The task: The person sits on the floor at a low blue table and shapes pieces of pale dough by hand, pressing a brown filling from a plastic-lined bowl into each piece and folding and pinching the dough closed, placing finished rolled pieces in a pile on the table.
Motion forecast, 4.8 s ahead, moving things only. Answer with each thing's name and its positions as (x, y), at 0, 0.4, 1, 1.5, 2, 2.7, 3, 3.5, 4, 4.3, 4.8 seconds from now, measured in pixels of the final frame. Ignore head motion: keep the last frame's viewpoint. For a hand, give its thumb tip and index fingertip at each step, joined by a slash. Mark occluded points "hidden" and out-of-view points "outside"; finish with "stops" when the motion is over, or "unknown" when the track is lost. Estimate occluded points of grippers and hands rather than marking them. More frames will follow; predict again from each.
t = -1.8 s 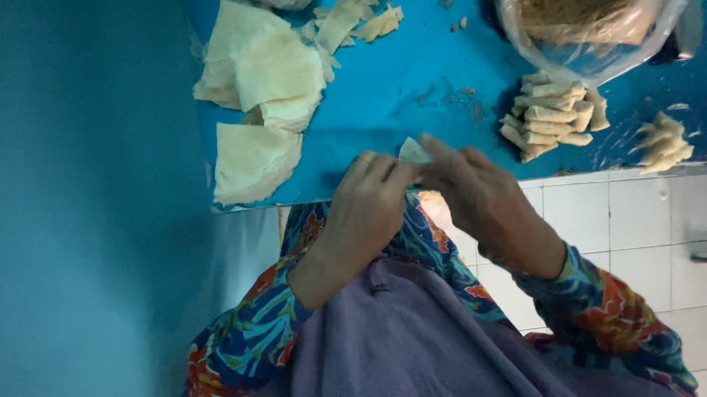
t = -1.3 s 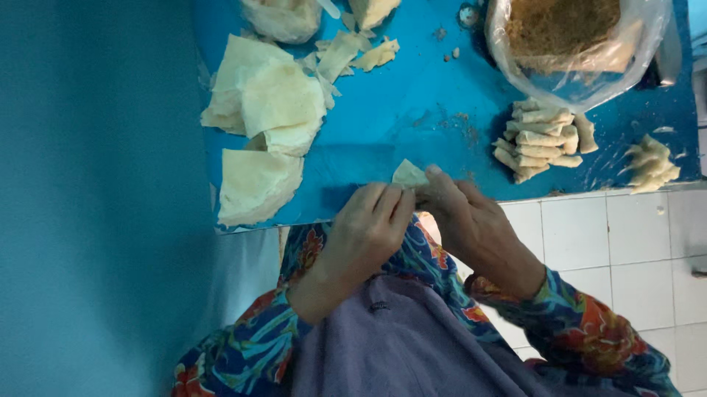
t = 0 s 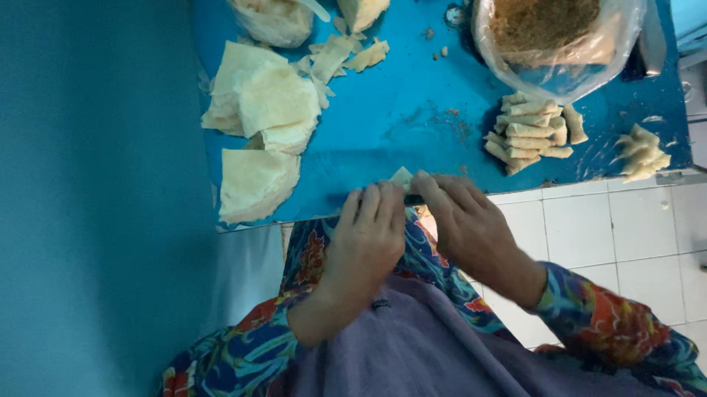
bunch of small pastry rolls: (532, 131) (532, 131) (532, 131) (532, 131) (537, 139) (541, 124) (536, 121) (549, 119) (580, 123) (638, 180) (521, 232)
left hand: (392, 215)/(390, 185) (378, 174)/(351, 125) (270, 114)/(263, 75) (493, 187)/(473, 92) (513, 183)/(519, 95) (522, 144)/(538, 85) (524, 134)/(539, 83) (554, 141)/(554, 86) (595, 158)/(594, 116) (666, 223)/(664, 177) (526, 243)/(518, 220)
right hand: (432, 212)/(419, 176) (416, 178)/(405, 125) (562, 139)/(627, 87) (558, 154)/(628, 86) (549, 161)/(608, 81) (543, 150)/(605, 81) (578, 130)/(604, 91) (593, 127)/(604, 86) (602, 144)/(620, 108) (637, 224)/(645, 206) (540, 230)/(542, 204)

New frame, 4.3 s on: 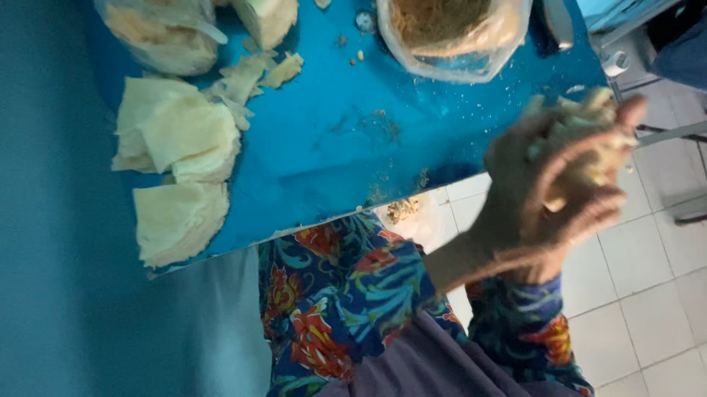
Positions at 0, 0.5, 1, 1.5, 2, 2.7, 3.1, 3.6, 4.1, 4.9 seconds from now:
bunch of small pastry rolls: (580, 143) (487, 217) hidden hidden hidden hidden hidden hidden hidden hidden
left hand: (607, 180)/(594, 134) (492, 227)/(481, 205) (446, 169)/(439, 165) (421, 196)/(425, 188) (287, 269)/(295, 250) (287, 264)/(293, 248) (299, 261)/(306, 247) (294, 262)/(301, 246) (297, 269)/(303, 249) (301, 270)/(307, 250)
right hand: (593, 189)/(598, 169) (504, 211)/(503, 185) (433, 165)/(428, 160) (447, 192)/(443, 185) (410, 232)/(408, 217) (439, 231)/(442, 207) (428, 244)/(421, 220) (392, 228)/(394, 214) (424, 231)/(423, 211) (405, 216)/(419, 190)

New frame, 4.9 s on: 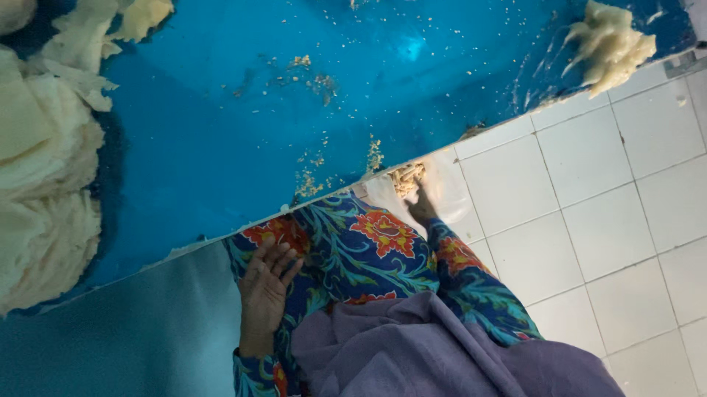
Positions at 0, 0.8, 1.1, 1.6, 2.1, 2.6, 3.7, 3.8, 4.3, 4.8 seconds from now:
thin stack of pastry wrappers: (22, 121) (22, 121) (22, 121) outside (192, 172) outside (253, 85) (240, 127) (215, 141) (149, 152)
left hand: (262, 260)/(271, 235) (254, 289)/(257, 271) outside outside (142, 162)/(140, 131) (176, 240)/(182, 226) (199, 187)/(210, 139) (211, 167)/(203, 107) (196, 149)/(198, 90) (133, 149)/(51, 78)
right hand: (391, 183)/(406, 151) (417, 189)/(408, 171) (317, 208)/(294, 194) (303, 175)/(288, 174) (203, 183)/(131, 87) (322, 26)/outside (276, 75)/(266, 34) (258, 115)/(263, 87) (253, 202)/(217, 164) (326, 65)/(329, 5)

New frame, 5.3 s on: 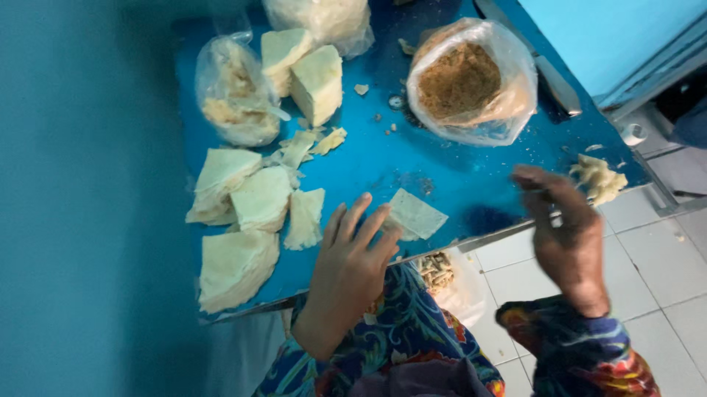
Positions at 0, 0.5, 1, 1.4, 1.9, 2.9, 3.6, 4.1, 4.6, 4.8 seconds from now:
thin pastry wrapper for a roll: (414, 215) (403, 236) (410, 233) (410, 231) (408, 236) (412, 235) (410, 236) (408, 236) (408, 238) (396, 236)
left hand: (396, 248)/(397, 230) (389, 280)/(388, 254) (400, 274)/(398, 247) (401, 272)/(398, 246) (394, 277)/(395, 254) (388, 272)/(396, 253) (379, 274)/(394, 256) (384, 259)/(379, 245) (384, 254)/(368, 252) (383, 255)/(370, 252)
right hand: (528, 201)/(521, 179) (615, 222)/(586, 191) (467, 233)/(420, 225) (439, 216)/(410, 199) (571, 202)/(526, 176) (447, 228)/(409, 198) (460, 118)/(451, 99) (431, 103)/(431, 75) (417, 218)/(420, 199) (402, 254)/(393, 241)

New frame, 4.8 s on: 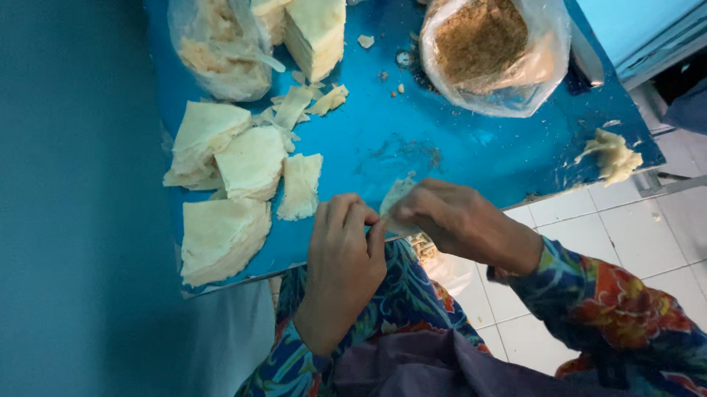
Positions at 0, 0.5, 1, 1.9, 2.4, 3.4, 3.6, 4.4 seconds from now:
thin pastry wrapper for a roll: (399, 206) (410, 211) (410, 205) (404, 195) (412, 207) (408, 196) (405, 181) (522, 173)
left hand: (383, 225)/(371, 222) (385, 224)/(373, 226) (397, 239)/(403, 220) (392, 230)/(397, 213) (396, 199)/(393, 196) (415, 220)/(391, 184) (422, 182)/(380, 130) (298, 201)/(297, 186)
right hand: (403, 224)/(396, 211) (446, 211)/(447, 197) (444, 221)/(429, 180) (428, 215)/(409, 172) (415, 204)/(406, 149) (445, 226)/(425, 187) (451, 212)/(417, 145) (459, 178)/(430, 128)

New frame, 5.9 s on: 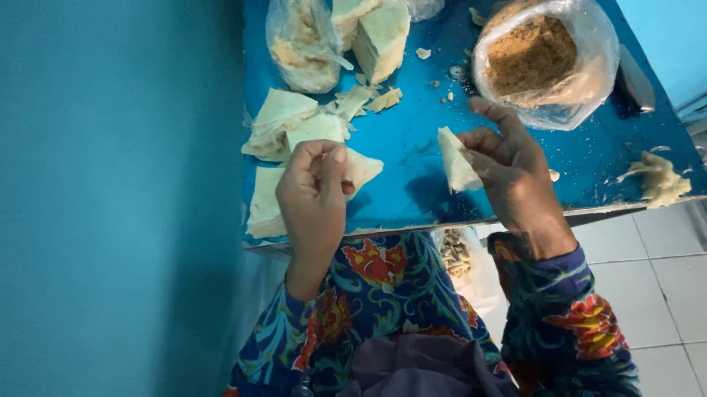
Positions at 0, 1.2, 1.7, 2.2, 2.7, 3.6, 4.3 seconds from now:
thin stack of pastry wrappers: (359, 170) (390, 177) (415, 181) (462, 189) (443, 173) (455, 220) (434, 204)
torn pastry wrapper scrap: (457, 161) (455, 137) (366, 132) stops
torn pastry wrapper scrap: hidden hidden (390, 169) (352, 170) stops
left hand: (338, 148)/(343, 151) (374, 155)/(382, 153) (376, 161)/(394, 156) (427, 171)/(420, 145) (423, 173)/(446, 169) (432, 199)/(441, 193) (420, 205)/(418, 187)
right hand: (467, 155)/(474, 104) (470, 129)/(489, 77) (441, 173)/(451, 107) (480, 173)/(480, 118) (456, 198)/(481, 141) (470, 199)/(477, 156) (466, 202)/(505, 144)

